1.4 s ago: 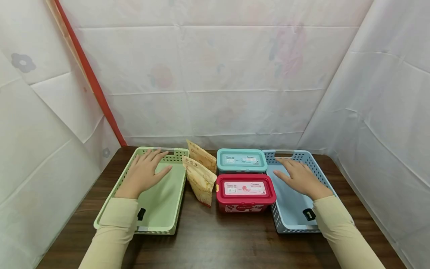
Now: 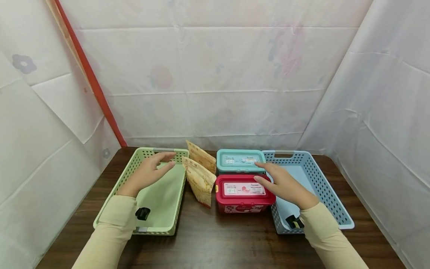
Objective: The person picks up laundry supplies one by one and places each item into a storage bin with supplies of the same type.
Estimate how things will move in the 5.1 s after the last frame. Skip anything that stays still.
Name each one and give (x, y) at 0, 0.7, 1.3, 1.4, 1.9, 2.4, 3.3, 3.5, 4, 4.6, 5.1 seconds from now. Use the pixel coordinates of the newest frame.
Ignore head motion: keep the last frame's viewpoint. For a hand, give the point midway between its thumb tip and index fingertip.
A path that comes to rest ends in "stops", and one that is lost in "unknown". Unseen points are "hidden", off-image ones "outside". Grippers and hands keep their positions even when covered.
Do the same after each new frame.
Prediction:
yellow stand-up pouch: (200, 181) (200, 181) (200, 181) (200, 181) (200, 181) (200, 181) (201, 180) (201, 180) (200, 180) (200, 175) (199, 172)
left hand: (170, 159) (172, 161) (177, 163) (177, 163) (178, 164) (178, 165) (178, 166) (178, 165) (178, 165) (177, 160) (177, 158)
right hand: (250, 173) (230, 179) (213, 187) (211, 188) (207, 188) (206, 191) (205, 191) (205, 191) (205, 192) (206, 186) (206, 184)

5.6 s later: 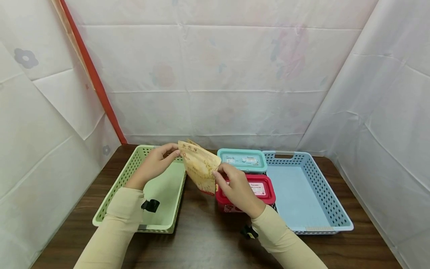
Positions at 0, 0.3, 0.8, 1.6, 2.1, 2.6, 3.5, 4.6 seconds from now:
yellow stand-up pouch: (200, 167) (200, 165) (198, 163) (192, 162) (187, 162) (183, 161) (170, 159) (158, 153)
left hand: (176, 152) (174, 149) (171, 146) (164, 147) (158, 149) (154, 150) (139, 149) (128, 144)
right hand: (208, 177) (208, 173) (209, 169) (208, 166) (204, 162) (201, 158) (187, 155) (174, 148)

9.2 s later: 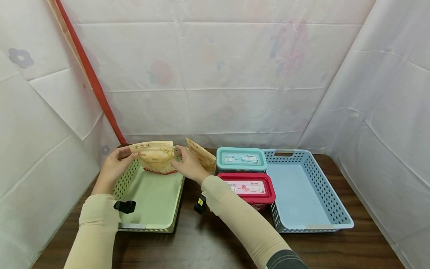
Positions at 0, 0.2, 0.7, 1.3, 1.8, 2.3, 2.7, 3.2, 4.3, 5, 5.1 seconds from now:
left hand: (127, 150) (126, 149) (122, 148) (121, 146) (127, 144) (137, 145) (152, 148) (166, 152) (180, 151) stops
right hand: (167, 153) (167, 152) (168, 150) (168, 146) (177, 148) (190, 154) (198, 157) (205, 160) (212, 161) stops

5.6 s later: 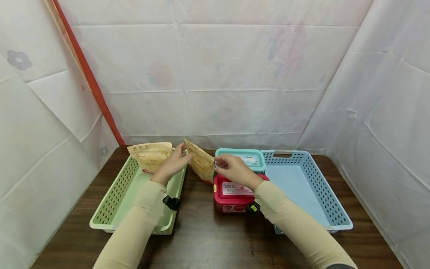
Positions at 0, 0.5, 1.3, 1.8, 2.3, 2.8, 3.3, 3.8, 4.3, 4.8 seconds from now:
yellow stand-up pouch: (201, 161) (201, 161) (201, 161) (202, 161) (202, 158) (202, 154) (203, 151) (203, 148) (205, 147) (207, 148)
left hand: (182, 147) (183, 146) (183, 146) (183, 145) (183, 143) (183, 139) (182, 135) stops
right hand: (208, 165) (207, 167) (207, 168) (209, 169) (208, 165) (210, 160) (213, 154) (214, 150) (218, 147) (220, 144)

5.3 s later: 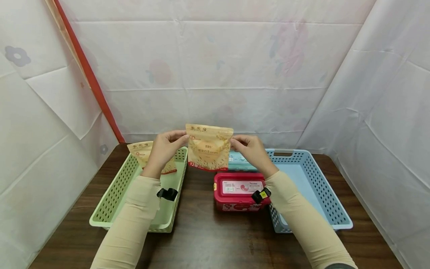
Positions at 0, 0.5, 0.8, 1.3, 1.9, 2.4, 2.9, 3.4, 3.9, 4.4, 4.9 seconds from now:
yellow stand-up pouch: (209, 147) (210, 148) (210, 149) (208, 150) (200, 151) (190, 153) (176, 154) (163, 156) (153, 158) (148, 161) (146, 166)
left hand: (183, 134) (183, 137) (184, 137) (181, 138) (173, 138) (161, 139) (147, 142) (133, 145) (122, 148) (118, 151) (116, 156)
right hand: (223, 141) (225, 140) (225, 139) (224, 140) (215, 142) (206, 143) (193, 145) (179, 148) (168, 152) (163, 155) (159, 159)

